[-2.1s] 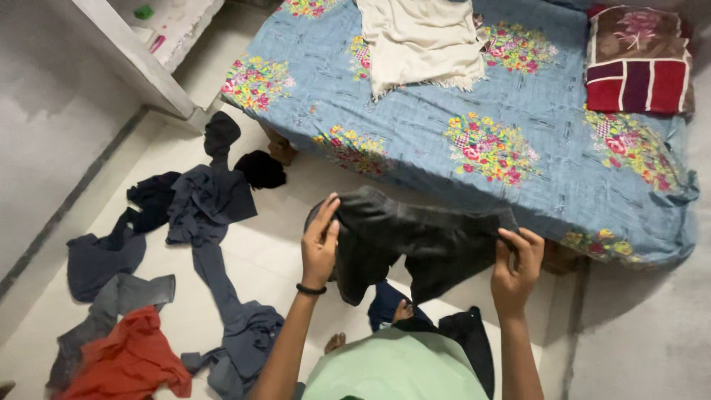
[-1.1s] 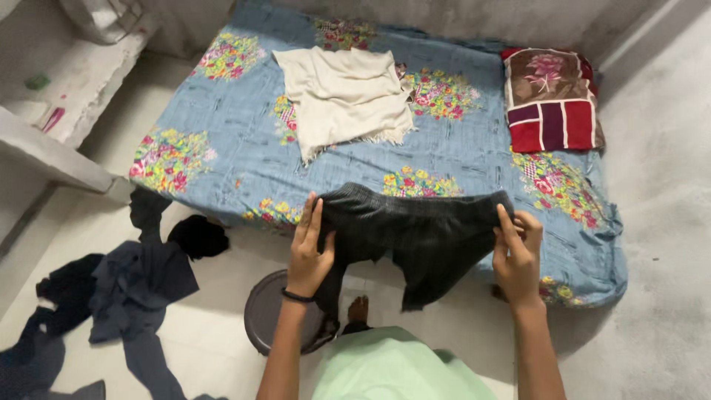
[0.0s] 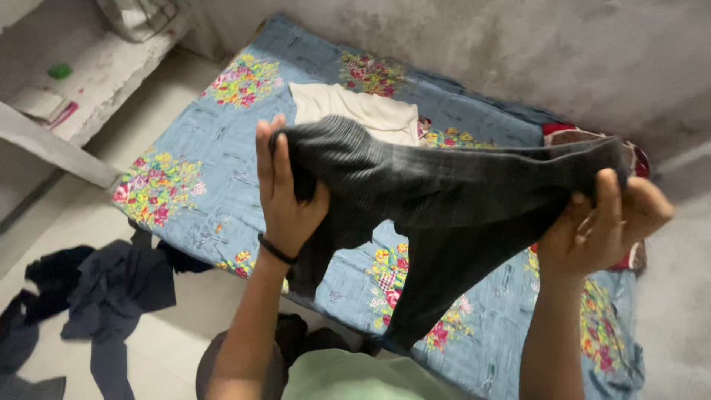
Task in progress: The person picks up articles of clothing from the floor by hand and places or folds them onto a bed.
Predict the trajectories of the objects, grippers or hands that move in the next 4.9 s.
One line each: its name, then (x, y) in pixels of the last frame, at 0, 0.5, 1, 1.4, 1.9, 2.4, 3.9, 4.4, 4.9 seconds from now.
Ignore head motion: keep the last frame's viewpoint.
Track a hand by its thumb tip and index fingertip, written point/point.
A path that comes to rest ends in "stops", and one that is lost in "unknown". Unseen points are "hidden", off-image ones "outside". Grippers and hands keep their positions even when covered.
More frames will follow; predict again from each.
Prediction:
dark striped trousers: (428, 206) (391, 81) (345, 139) stops
left hand: (318, 173)/(281, 134) (335, 1)/outside (327, 161)/(316, 142) (335, 211)/(323, 191) (349, 224)/(336, 197) (312, 280)/(290, 255) outside outside outside
right hand: (581, 192)/(604, 172) outside (395, 175)/(405, 155) (377, 201)/(390, 183) (388, 228)/(390, 202) (380, 266)/(376, 242) outside outside outside

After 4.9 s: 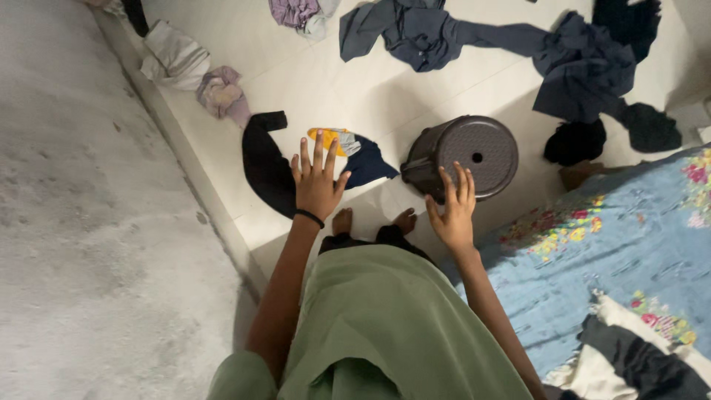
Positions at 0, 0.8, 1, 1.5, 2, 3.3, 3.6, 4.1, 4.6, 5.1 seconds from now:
navy, yellow and striped top: (355, 158) (355, 158) (355, 158) (355, 158) (355, 158) (351, 147) (354, 141) (377, 155) (340, 134) (384, 177)
left hand: (349, 171)/(335, 138) (344, 182)/(333, 151) (341, 186)/(331, 157) (334, 178)/(330, 154) (328, 164)/(327, 144) (331, 178)/(330, 173) (338, 160)/(339, 141) (342, 144)/(346, 132) (352, 158)/(357, 153) (353, 216)/(362, 205)
right hand: (429, 196)/(443, 168) (400, 196)/(412, 165) (402, 205)/(414, 176) (401, 208)/(415, 184) (377, 189)/(389, 172) (370, 163)/(371, 157) (359, 163)/(354, 156) (418, 213)/(416, 195) (376, 145)/(370, 146) (407, 171)/(407, 156)

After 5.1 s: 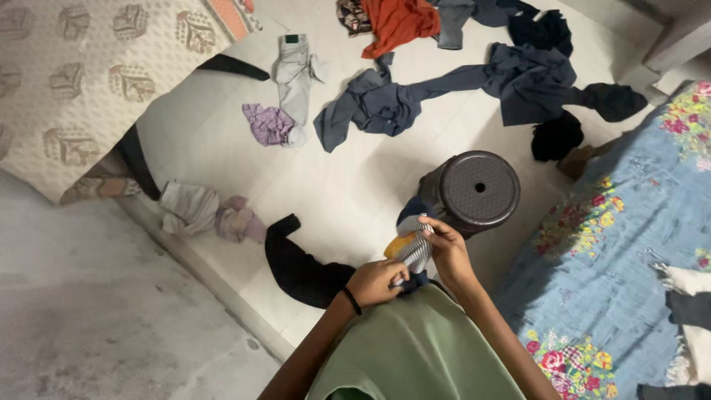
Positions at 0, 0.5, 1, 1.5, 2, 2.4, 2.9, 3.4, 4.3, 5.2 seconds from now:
navy, yellow and striped top: (411, 247) (449, 239) (525, 247) (540, 278) (568, 290) (555, 299) (637, 369) (662, 370) (690, 354) (699, 361)
left hand: (400, 292)/(404, 279) (439, 209)/(449, 205) (494, 169)/(489, 186) (494, 254)/(489, 249) (579, 172)/(585, 175) (640, 199)/(669, 204) outside outside outside outside
right hand: (427, 234)/(422, 221) (508, 255)/(504, 243) (588, 268)/(603, 270) (676, 311)/(699, 330) (701, 393)/outside outside outside outside outside (696, 362)/outside

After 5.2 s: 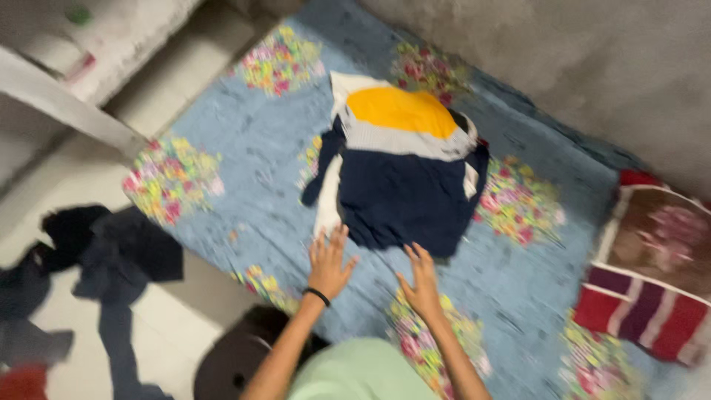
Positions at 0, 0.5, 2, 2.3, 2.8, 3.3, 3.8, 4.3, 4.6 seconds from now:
left hand: (357, 259)/(345, 229) (321, 359)/(288, 333) outside outside outside outside outside outside outside
right hand: (398, 277)/(409, 249) (393, 352)/(397, 316) outside outside outside outside outside outside outside

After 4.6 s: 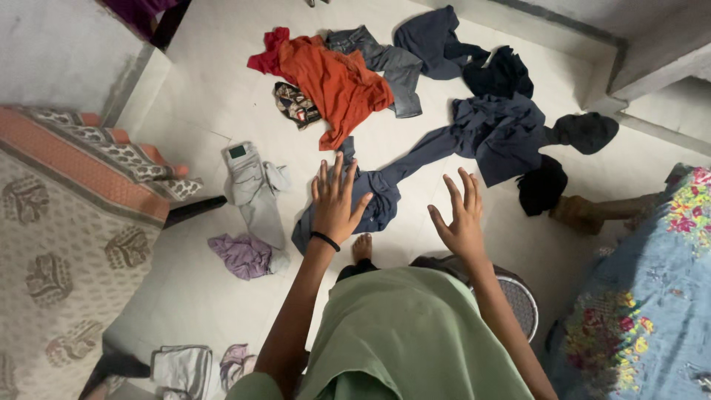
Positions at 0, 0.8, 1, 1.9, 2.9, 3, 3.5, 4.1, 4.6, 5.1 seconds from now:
left hand: (370, 194)/(353, 160) (374, 122)/(353, 90) (372, 109)/(351, 79) (256, 48)/(235, 16) outside outside outside outside (291, 22)/(297, 12) (323, 56)/(328, 48)
right hand: (430, 209)/(446, 178) (438, 123)/(448, 87) (438, 106)/(448, 71) (334, 54)/(345, 16) outside outside outside outside (326, 43)/(340, 35) (349, 78)/(360, 68)

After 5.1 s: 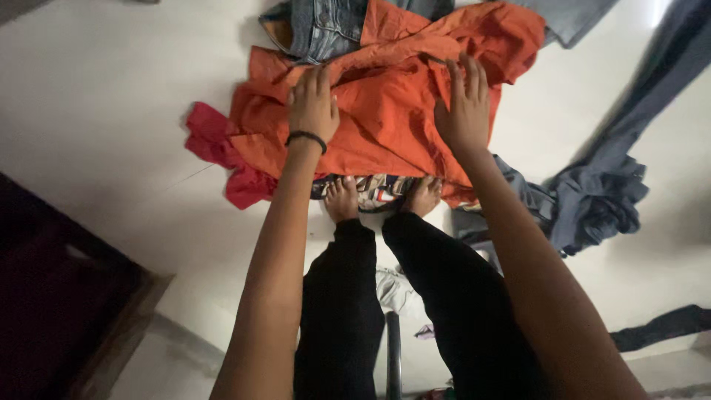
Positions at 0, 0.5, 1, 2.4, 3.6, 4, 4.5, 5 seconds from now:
orange collared shirt: (383, 106) (378, 113) outside hidden outside outside outside outside
left hand: (333, 95)/(322, 66) (314, 123)/(309, 123) outside unknown
right hand: (442, 102)/(452, 62) (456, 123)/(456, 113) outside unknown

